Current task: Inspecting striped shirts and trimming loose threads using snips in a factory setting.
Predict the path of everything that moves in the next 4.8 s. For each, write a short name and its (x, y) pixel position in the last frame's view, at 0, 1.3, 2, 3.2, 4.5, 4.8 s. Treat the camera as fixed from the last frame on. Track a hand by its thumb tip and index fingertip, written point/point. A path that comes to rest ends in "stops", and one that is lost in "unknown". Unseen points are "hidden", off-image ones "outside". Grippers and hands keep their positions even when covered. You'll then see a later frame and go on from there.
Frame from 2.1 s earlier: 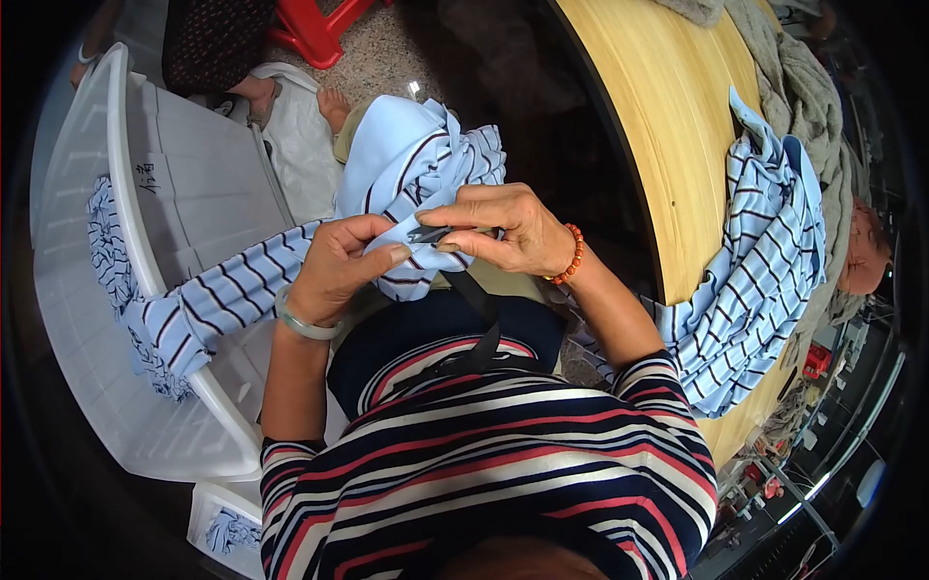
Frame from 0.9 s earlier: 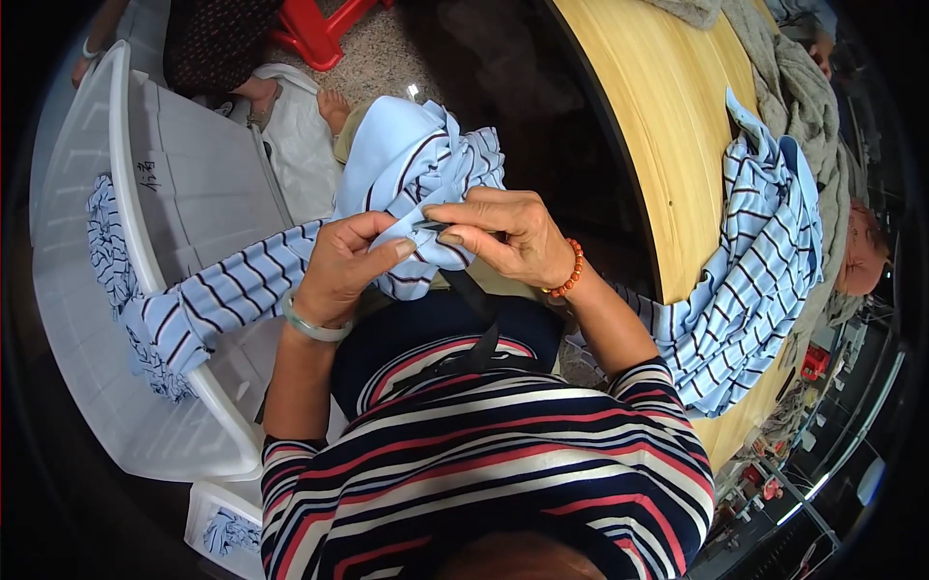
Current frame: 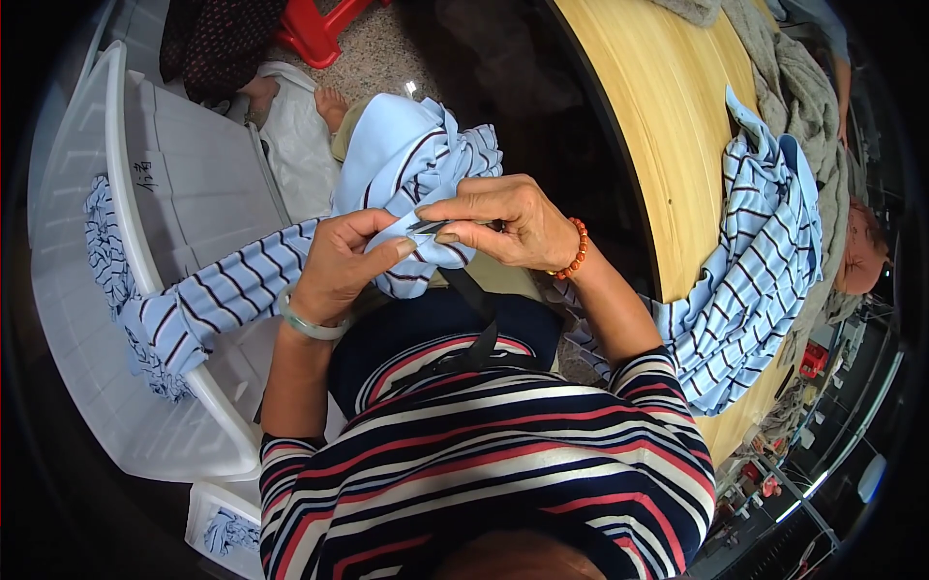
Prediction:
black thread snips: (444, 226) (454, 214) (453, 189) (446, 229) (410, 238) (412, 239)
light blue striped shirt: (415, 177) (416, 176) (406, 186) (406, 182) (392, 190) (394, 185)
left hand: (408, 246)/(412, 241) (412, 247)/(416, 239) (383, 262)/(394, 248) (386, 268)/(393, 248) (356, 267)/(373, 249) (363, 278)/(373, 255)
right hand: (450, 237)/(429, 211) (459, 225)/(437, 199) (439, 213)/(440, 198) (425, 248)/(418, 220) (415, 259)/(393, 218) (408, 264)/(394, 235)

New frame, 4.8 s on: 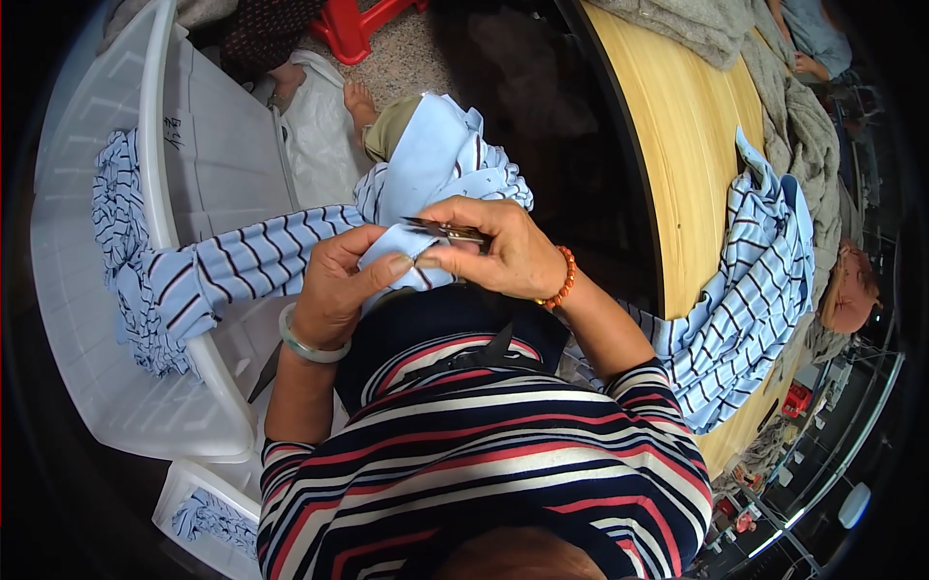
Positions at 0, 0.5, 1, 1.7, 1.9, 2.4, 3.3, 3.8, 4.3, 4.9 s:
black thread snips: (447, 231) (469, 199) (425, 235) (422, 240) (477, 209) (443, 244) hidden hidden hidden (509, 150)
light blue striped shirt: (438, 177) (422, 185) (429, 180) (430, 179) (417, 181) (445, 176) (816, 232) (713, 208) (707, 227) (707, 227)
light blue striped shirt: (192, 281) (192, 281) (192, 281) (192, 281) (192, 281) (192, 281) (192, 281) (192, 281) (214, 277) (305, 225)
left hand: (398, 261)/(408, 241) (371, 254)/(388, 238) (363, 242)/(383, 237) (372, 241)/(392, 238) (370, 240)/(392, 238) (384, 244)/(401, 241) (558, 218)/(578, 217) (268, 1)/outside (188, 272)/(179, 242) (555, 310)/(572, 276)
right hand: (441, 254)/(430, 225) (450, 220)/(451, 212) (432, 256)/(415, 207) (440, 252)/(418, 216) (457, 228)/(445, 187) (450, 252)/(429, 214) (794, 223)/(813, 208) (845, 202)/(851, 197) (468, 196)/(461, 163) (490, 167)/(470, 174)

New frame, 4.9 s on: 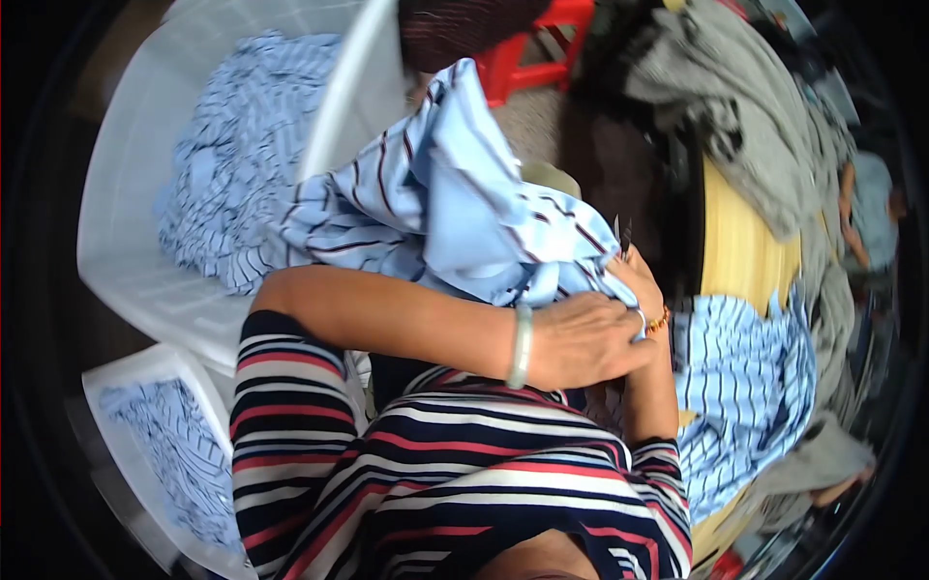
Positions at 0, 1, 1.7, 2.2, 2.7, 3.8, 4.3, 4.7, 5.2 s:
black thread snips: (623, 244) (585, 330) (605, 294) (540, 337) (546, 337) (592, 241) (597, 237) (591, 242) (592, 244)
light blue striped shirt: (457, 217) (601, 269) (630, 265) (611, 258) (589, 254) (596, 253) stops
left hand: (619, 365)/(640, 345) (571, 277)/(586, 269) (591, 176)/(598, 165) (526, 199)/(527, 184) (536, 218)/(542, 206) (555, 241)/(558, 230) (558, 242)/(561, 229) (555, 245)/(559, 232) (551, 244)/(553, 230)
right hand: (607, 249)/(587, 248) (570, 329)/(593, 309) (577, 287)/(590, 266) (545, 342)/(551, 323) (537, 351)/(541, 319) (591, 250)/(589, 223) (594, 249)/(592, 221) (589, 256)/(586, 228) (591, 256)/(589, 231)

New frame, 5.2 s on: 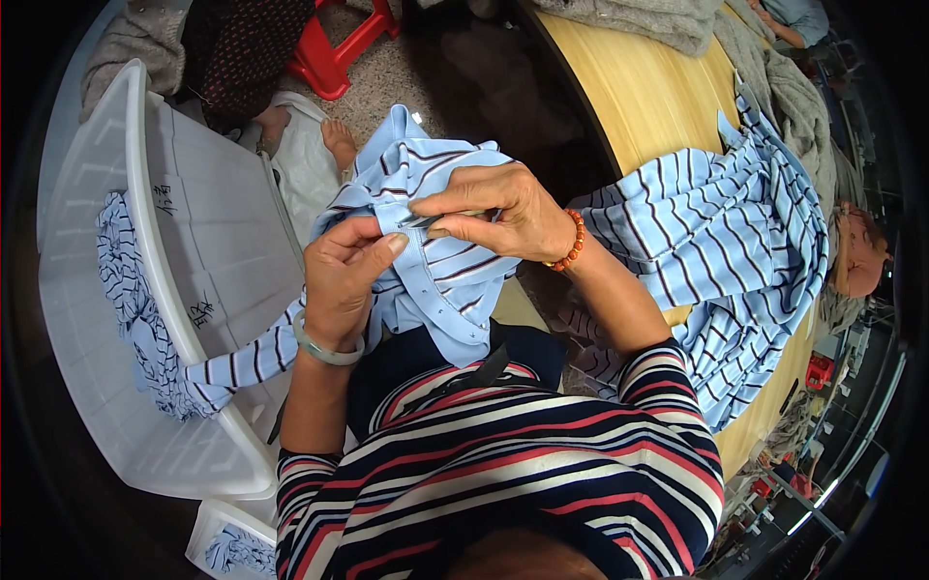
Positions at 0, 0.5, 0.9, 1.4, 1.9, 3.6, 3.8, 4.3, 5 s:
black thread snips: (436, 217) (425, 203) (435, 171) (458, 188) (433, 223) (470, 195) (428, 200) (451, 152) (445, 218)
left hand: (397, 243)/(394, 225) (399, 239)/(397, 224) (426, 252)/(429, 233) (401, 242)/(412, 222) (403, 240)/(415, 223) (406, 238)/(416, 232) (409, 235)/(416, 229) (406, 243)/(412, 217) (393, 236)/(410, 218)
right hand: (444, 230)/(422, 207) (409, 232)/(407, 213) (407, 186)/(411, 182) (452, 205)/(434, 172) (442, 236)/(422, 206) (447, 218)/(438, 179) (409, 222)/(418, 206) (417, 161)/(421, 163) (449, 236)/(427, 195)

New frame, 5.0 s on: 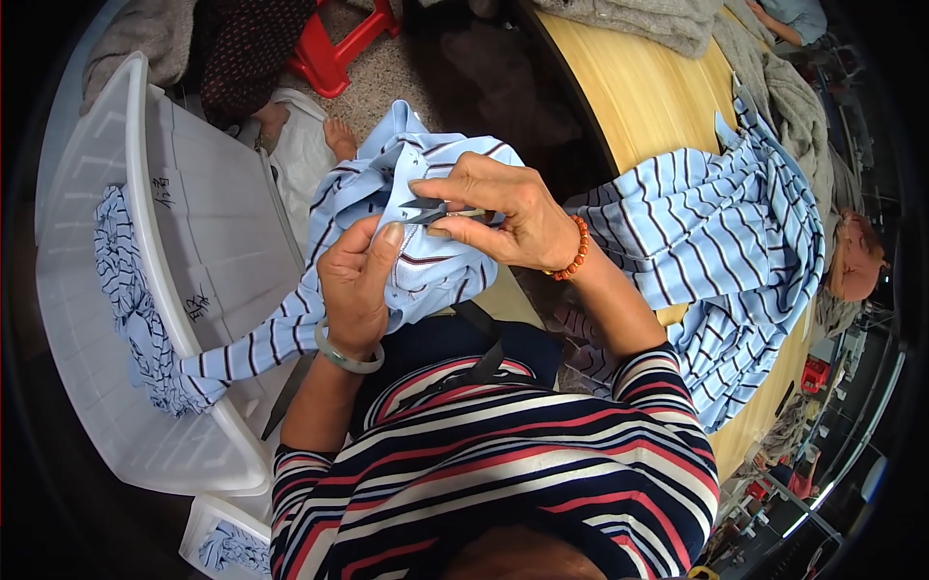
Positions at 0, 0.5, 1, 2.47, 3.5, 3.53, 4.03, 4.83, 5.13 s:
black thread snips: (443, 212) (440, 213) (441, 212) (429, 220) (443, 175) (442, 175) (429, 223) (443, 221) (442, 223)
right hand: (446, 230)/(425, 189) (447, 228)/(431, 199) (451, 227)/(435, 197) (433, 235)/(415, 193) (418, 196)/(430, 187) (418, 195)/(428, 184) (429, 241)/(414, 200) (438, 241)/(431, 207) (437, 243)/(430, 207)

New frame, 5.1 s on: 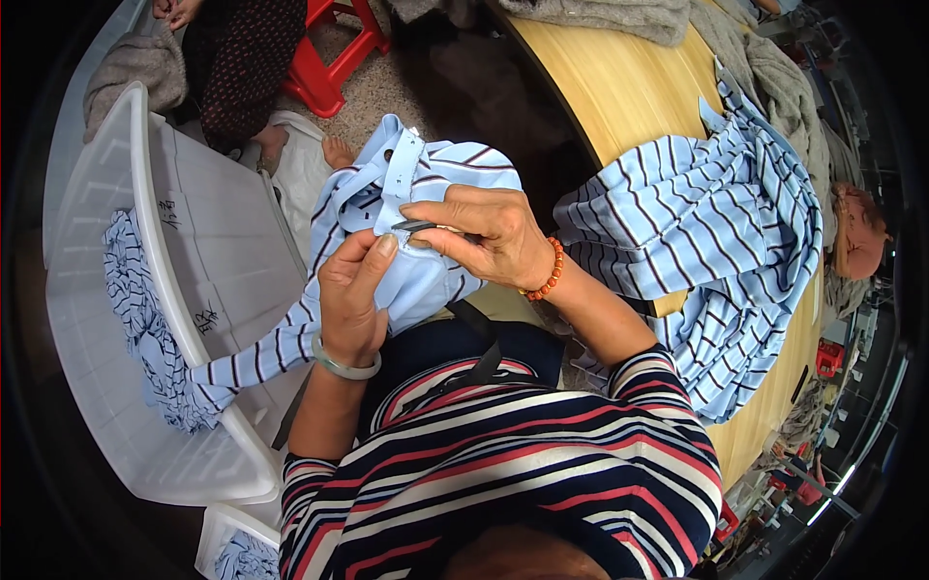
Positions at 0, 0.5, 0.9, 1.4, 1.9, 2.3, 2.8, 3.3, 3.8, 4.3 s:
black thread snips: (428, 226) (433, 227) (429, 226) (442, 223) hidden hidden hidden (692, 93) (602, 78) (468, 117)
light blue striped shirt: (406, 239) (407, 238) (406, 237) (404, 221) (403, 217) (807, 278) (759, 223) (631, 280) stops
light blue striped shirt: hidden hidden hidden hidden hidden hidden hidden (196, 321) (207, 281) (129, 294)
left hand: (386, 244)/(399, 229) (386, 242)/(399, 227) (383, 241)/(399, 225) (378, 247)/(385, 235) (339, 230)/(345, 206) (356, 218)/(381, 195) (503, 204)/(524, 188) (135, 234)/(131, 235) (230, 283)/(219, 283) (211, 239)/(184, 221)
right hand: (425, 245)/(416, 212) (435, 241)/(424, 207) (428, 242)/(419, 210) (434, 239)/(427, 210) (422, 267)/(423, 221) (801, 248)/(824, 220) (885, 252)/(892, 246) (691, 88)/(678, 65) (610, 85)/(579, 58) (453, 97)/(438, 101)

